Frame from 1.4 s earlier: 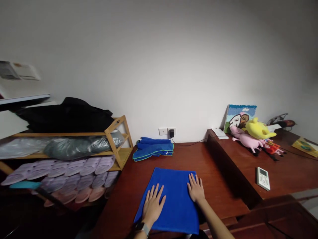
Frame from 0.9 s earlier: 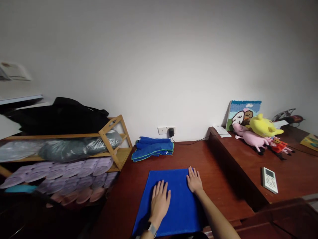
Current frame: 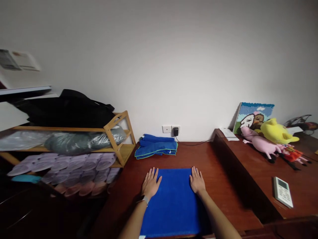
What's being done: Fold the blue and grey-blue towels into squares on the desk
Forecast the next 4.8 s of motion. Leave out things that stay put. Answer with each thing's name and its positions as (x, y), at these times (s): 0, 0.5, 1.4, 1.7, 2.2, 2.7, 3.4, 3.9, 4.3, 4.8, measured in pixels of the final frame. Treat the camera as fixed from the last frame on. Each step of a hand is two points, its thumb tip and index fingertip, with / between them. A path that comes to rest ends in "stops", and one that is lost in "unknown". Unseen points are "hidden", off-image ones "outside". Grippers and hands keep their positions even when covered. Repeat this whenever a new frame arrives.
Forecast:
left hand: (161, 177)/(157, 169) (175, 175)/(173, 166) (158, 180)/(155, 171) (158, 180)/(155, 171) (180, 181)/(179, 170) (167, 176)/(164, 168) (162, 175)/(159, 167) (177, 181)/(177, 171) (180, 193)/(177, 181) (157, 196)/(152, 185)
right hand: (191, 175)/(193, 168) (191, 176)/(193, 169) (191, 177)/(193, 169) (191, 178)/(193, 170) (191, 176)/(193, 169) (191, 176)/(193, 169) (192, 184)/(195, 176) (193, 186)/(194, 177) (193, 186)/(195, 177) (193, 190)/(195, 180)

